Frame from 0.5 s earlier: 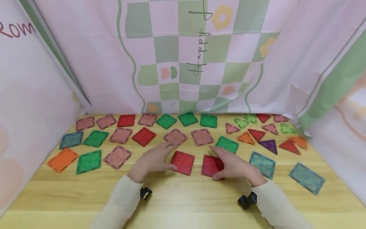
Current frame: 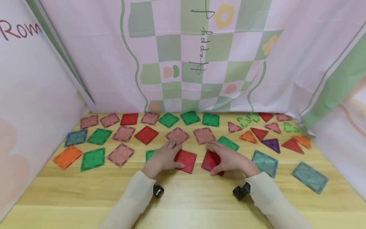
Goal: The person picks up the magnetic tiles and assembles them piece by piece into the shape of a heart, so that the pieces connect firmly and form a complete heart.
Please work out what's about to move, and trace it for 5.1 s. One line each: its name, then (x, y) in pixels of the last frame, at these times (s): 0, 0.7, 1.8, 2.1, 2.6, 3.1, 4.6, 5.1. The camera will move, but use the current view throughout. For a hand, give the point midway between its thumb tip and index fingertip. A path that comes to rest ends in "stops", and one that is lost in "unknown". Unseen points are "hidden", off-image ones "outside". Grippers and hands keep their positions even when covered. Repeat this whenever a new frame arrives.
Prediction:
red square tile: (212, 163) (214, 164) (212, 164) (211, 164) (211, 164) (212, 164) (205, 166) (204, 164)
green square tile: (228, 144) (221, 146) (211, 146) (208, 145) (209, 145) (209, 145) (202, 147) (201, 145)
pink square tile: (178, 135) (178, 135) (178, 135) (178, 135) (179, 132) (179, 131) (182, 146) (182, 145)
pink square tile: (204, 135) (204, 135) (204, 135) (204, 135) (204, 135) (204, 135) (204, 135) (195, 127)
left hand: (191, 154) (191, 156) (196, 159) (193, 152) (193, 141) (199, 137) (199, 155) (198, 155)
right hand: (215, 157) (225, 154) unknown

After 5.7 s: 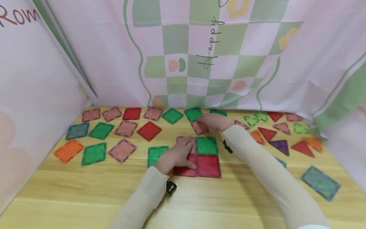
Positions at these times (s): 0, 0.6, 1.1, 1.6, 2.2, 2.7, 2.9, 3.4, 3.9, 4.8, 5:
pink square tile: (200, 127) (200, 127) (200, 126) (199, 120) (202, 120) (206, 126) stops
right hand: (209, 126) (207, 125) (208, 128) (208, 123) (208, 121) (215, 127) stops

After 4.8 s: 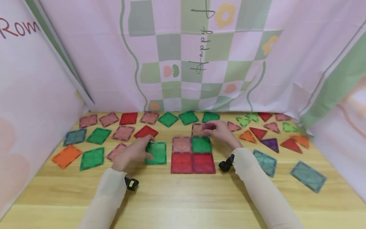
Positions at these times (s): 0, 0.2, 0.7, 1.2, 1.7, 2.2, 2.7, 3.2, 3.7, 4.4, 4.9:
green square tile: (156, 153) (158, 152) (171, 135) (182, 131) stops
red square tile: (146, 133) (146, 133) (146, 133) (146, 133) (146, 133) (146, 133) (149, 132) (157, 135) (171, 137) stops
left hand: (162, 149) (164, 148) (176, 132) (187, 126) (185, 127) (162, 128) (158, 134) (167, 132) (179, 134) (179, 135) (163, 137)

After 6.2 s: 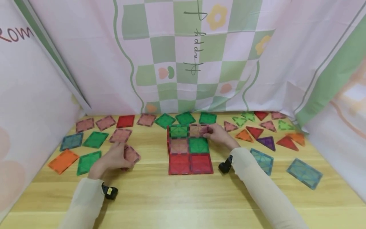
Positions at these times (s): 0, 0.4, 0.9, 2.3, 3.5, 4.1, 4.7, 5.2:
red square tile: (180, 163) (180, 163) (180, 163) (180, 163) (169, 148) (171, 142) stops
red square tile: (201, 163) (201, 163) (201, 163) (201, 163) (176, 165) (171, 160) stops
green square tile: (199, 145) (199, 145) (199, 145) (199, 145) (194, 157) stops
pink square tile: (180, 146) (180, 146) (180, 146) (180, 146) (186, 141) (190, 142) stops
pink square tile: (198, 131) (198, 131) (198, 131) (198, 131) (205, 145) (204, 152) stops
green square tile: (179, 132) (179, 132) (179, 132) (179, 132) (196, 132) (201, 134) stops
red square tile: (169, 140) (169, 140) (169, 140) (169, 140) (182, 127) (189, 128) stops
pink square tile: (130, 156) (148, 154) (166, 159) (168, 159) (164, 134) (171, 128) stops
left hand: (139, 156) (159, 152) (175, 154) (178, 156) (167, 133) (174, 127) (167, 125) (138, 129)
right hand: (210, 134) (210, 134) (210, 134) (210, 134) (215, 157) (211, 162) stops

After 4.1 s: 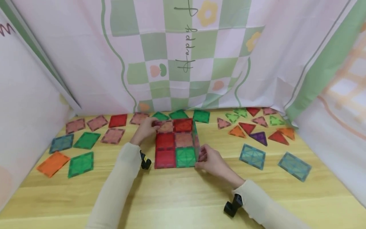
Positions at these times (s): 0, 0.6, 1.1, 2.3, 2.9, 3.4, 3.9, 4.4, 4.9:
pink square tile: (113, 136) (113, 136) hidden (121, 137) (135, 134) (149, 134) (154, 133) stops
left hand: (168, 125) (161, 123) (131, 128) (131, 142) (144, 135) (160, 132) (163, 133) stops

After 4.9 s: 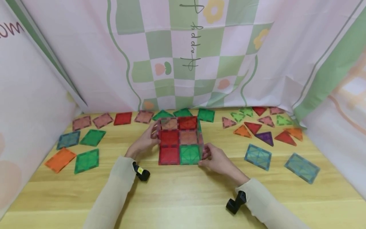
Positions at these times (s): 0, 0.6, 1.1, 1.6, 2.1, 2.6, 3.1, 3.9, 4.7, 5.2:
green square tile: (87, 161) (87, 161) (87, 161) (87, 161) (89, 159) (92, 160) (110, 156) (154, 150) (158, 148) (157, 148)
left hand: (167, 130) (168, 129) (153, 131) (114, 146) (104, 159) (106, 159) (123, 150) (162, 145) (166, 143) (166, 141)
right hand: (208, 157) (208, 157) (208, 157) (208, 157) (208, 157) (208, 157) (208, 157) (208, 156) (208, 156) (213, 137)

